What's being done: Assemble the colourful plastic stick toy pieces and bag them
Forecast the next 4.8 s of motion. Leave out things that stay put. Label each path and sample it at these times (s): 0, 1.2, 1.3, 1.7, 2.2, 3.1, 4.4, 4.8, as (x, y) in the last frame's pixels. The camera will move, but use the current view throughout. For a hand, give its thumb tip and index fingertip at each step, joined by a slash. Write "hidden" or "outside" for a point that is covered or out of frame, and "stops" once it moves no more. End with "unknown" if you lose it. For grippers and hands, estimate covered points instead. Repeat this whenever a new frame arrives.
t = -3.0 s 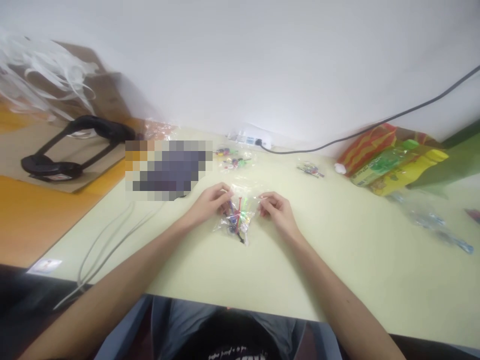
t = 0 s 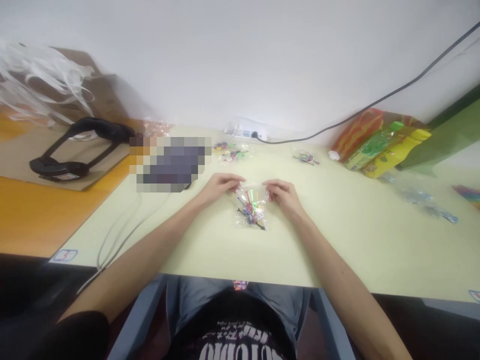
clear bag filled with colourful toy pieces: (253, 206) (245, 201) (244, 202) (243, 192) (239, 169) (235, 166) (236, 171) (235, 176)
clear plastic toy bag: (305, 158) (305, 158) (305, 158) (305, 158) (305, 158) (304, 159) (265, 192) (266, 194)
left hand: (240, 183)/(244, 182) (245, 184)/(242, 174) (244, 184)/(242, 175) (228, 170)/(230, 163) (240, 187)/(246, 175) (237, 183)/(244, 169) (245, 195)/(249, 184) (243, 194)/(247, 178)
right hand: (269, 188)/(263, 186) (261, 186)/(267, 177) (260, 185)/(264, 178) (258, 183)/(262, 186) (267, 173)/(270, 172) (304, 171)/(308, 162) (270, 191)/(266, 190) (272, 191)/(275, 190)

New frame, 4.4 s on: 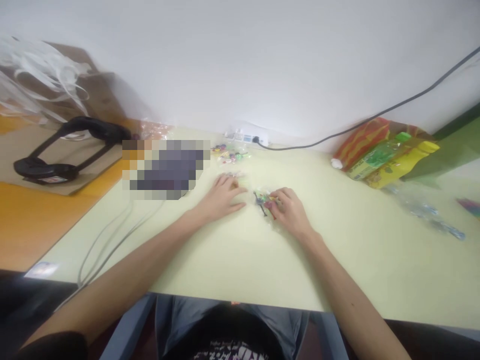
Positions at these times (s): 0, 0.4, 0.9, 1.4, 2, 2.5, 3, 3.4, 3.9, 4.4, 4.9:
clear bag filled with colourful toy pieces: (236, 181) (235, 186) (224, 176) (230, 158) (232, 164) stops
clear plastic toy bag: (266, 203) (267, 204) (266, 205) (259, 210) (255, 208) (256, 206) (270, 210) (248, 183) (240, 185) (237, 187) (241, 180)
black plastic toy stick: hidden hidden hidden hidden hidden hidden (247, 219) (246, 223) (241, 225) (236, 225) (236, 225)
left hand: (245, 205)/(249, 193) (242, 203)/(247, 186) (230, 189)/(234, 171) (239, 175)/(243, 160) (250, 220)/(258, 196) (246, 213)/(256, 205) (258, 206)/(251, 208) (231, 162)/(223, 159) (225, 196)/(227, 188) (212, 174)/(210, 174) (220, 175)/(217, 170)
right hand: (271, 202)/(266, 200) (273, 201)/(276, 199) (275, 202)/(274, 200) (265, 210)/(264, 200) (271, 200)/(269, 195) (275, 199)/(271, 194) (277, 198)/(273, 194) (273, 202)/(267, 197) (250, 226)/(242, 211) (261, 191)/(262, 198) (263, 184)/(264, 189)

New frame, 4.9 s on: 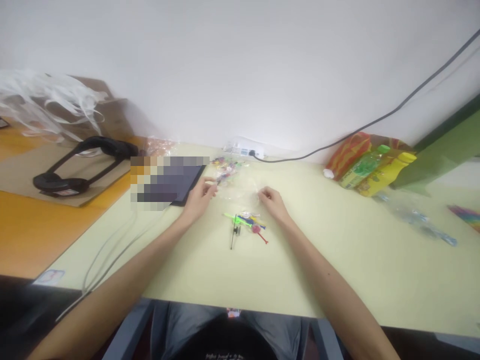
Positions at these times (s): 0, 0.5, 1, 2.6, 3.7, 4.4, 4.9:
clear plastic toy bag: (239, 190) (247, 189) (245, 191) (248, 183) (246, 195) stops
white plastic toy stick: hidden hidden hidden hidden (246, 224) (253, 224) (261, 225)
black plastic toy stick: (233, 233) (233, 233) (233, 233) (233, 233) (233, 240) (251, 255) (281, 244)
green plastic toy stick: (237, 221) (237, 221) (237, 221) (237, 221) (237, 221) (252, 240) (281, 232)
blue plastic toy stick: (248, 222) (248, 222) (248, 222) (248, 222) (256, 235) (278, 242) (296, 248)
yellow plastic toy stick: (253, 220) (253, 220) (253, 220) (253, 220) (256, 231) hidden hidden
small black plastic disc: (238, 231) (238, 231) (238, 231) (238, 231) hidden (255, 252) (284, 242)
small green plastic disc: (238, 221) (238, 221) (238, 221) (238, 221) hidden (254, 243) (282, 233)
left hand: (219, 186)/(217, 182) (237, 182)/(234, 185) (227, 181)/(227, 187) (211, 169)/(212, 176) (240, 253)/(252, 232) (243, 237)/(249, 225) (260, 229)/(264, 227)
right hand: (259, 194)/(260, 198) (264, 191)/(264, 196) (265, 193)/(265, 198) (269, 191)/(269, 199) (253, 257)/(245, 236) (261, 258)/(254, 238) (287, 251)/(284, 231)

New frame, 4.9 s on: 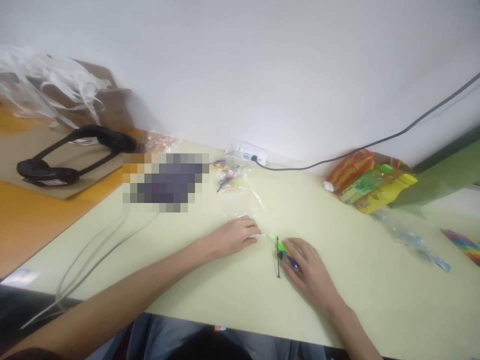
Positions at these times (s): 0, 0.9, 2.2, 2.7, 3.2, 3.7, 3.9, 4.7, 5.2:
white plastic toy stick: (259, 236) (254, 244) (252, 245) (251, 245) (246, 247) (247, 243) (247, 242) (247, 235) (247, 235)
black plastic toy stick: (278, 258) hidden (277, 254) (277, 253) (272, 255) (265, 253) (269, 260) (262, 264) (260, 262)
small black plastic disc: (281, 256) hidden (280, 255) (279, 254) (274, 255) (264, 254) (267, 260) hidden hidden
left hand: (258, 241)/(262, 238) (252, 246)/(258, 244) (249, 244)/(249, 241) (255, 254)/(262, 240) (248, 252)/(252, 247) (260, 262)/(265, 251) (263, 271)/(271, 257) (260, 276)/(256, 279) (258, 275)/(254, 276)
right hand: (284, 266)/(282, 244) (253, 249)/(255, 261) (276, 269)/(280, 284) (276, 273)/(275, 283) (273, 277)/(272, 283) (261, 272)/(262, 287) (259, 276)/(263, 296) (267, 281)/(265, 303) (265, 282)/(261, 299)

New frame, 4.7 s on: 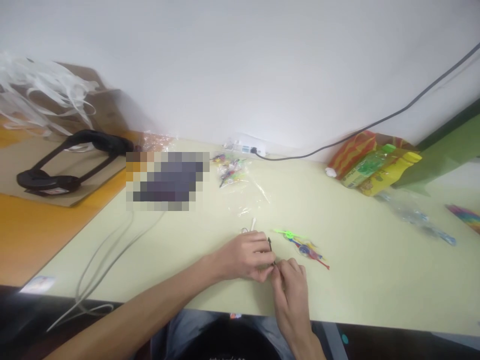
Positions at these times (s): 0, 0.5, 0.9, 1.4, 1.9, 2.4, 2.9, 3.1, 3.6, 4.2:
black plastic toy stick: (271, 252) (269, 250) (268, 252) (271, 254) (275, 251) (275, 248) (269, 239) (269, 239) (267, 242) (261, 238)
small black plastic disc: hidden hidden hidden hidden (270, 257) (266, 237) (264, 234) (265, 234) hidden hidden
left hand: (270, 263)/(266, 266) (268, 263)/(264, 264) (267, 263)/(261, 265) (268, 266)/(263, 265) (271, 260)/(271, 257) (269, 240)/(270, 235) (267, 241)/(268, 229) (271, 224)/(274, 221) (273, 249)/(271, 242) (266, 245)/(271, 233)
right hand: (277, 268)/(276, 289) (275, 269)/(273, 285) (276, 270)/(275, 288) (277, 271)/(279, 290) (276, 271)/(275, 289) (278, 257)/(282, 276) (296, 248)/(297, 260) (304, 239)/(303, 232) (305, 236)/(300, 236) (293, 239)/(290, 237)

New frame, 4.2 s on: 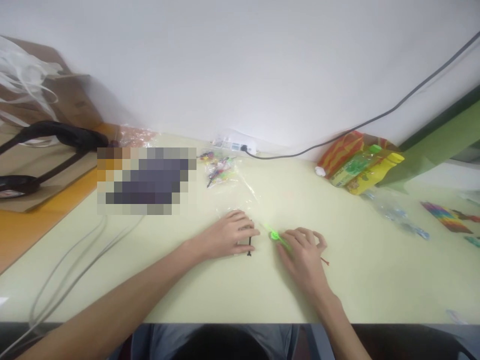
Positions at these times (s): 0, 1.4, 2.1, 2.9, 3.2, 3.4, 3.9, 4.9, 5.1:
green plastic toy stick: (275, 235) (259, 241) (269, 239) stops
blue plastic toy stick: (298, 253) (298, 253) (298, 253) (298, 242) (299, 246) (303, 248) (301, 246) (270, 242) (268, 244)
yellow plastic toy stick: (306, 252) (306, 252) (306, 252) (303, 244) (301, 242) (299, 238) stops
small green plastic disc: (275, 235) (258, 241) (264, 239) hidden hidden hidden hidden (257, 242) (256, 242)
left hand: (255, 250)/(260, 237) (261, 242)/(252, 244) (265, 246)/(260, 236) (267, 247)/(270, 231) (266, 256)/(272, 247) (264, 256)/(269, 249) (264, 254)/(270, 252) (261, 248)/(265, 236) (262, 249)/(267, 235)
right hand: (283, 243)/(280, 240) (265, 249)/(261, 256) (274, 250)/(275, 267) (306, 247)/(303, 244) (307, 245)/(306, 242) (308, 249)/(306, 245) (304, 244)/(301, 247) (284, 228)/(278, 233) (281, 230)/(276, 237)

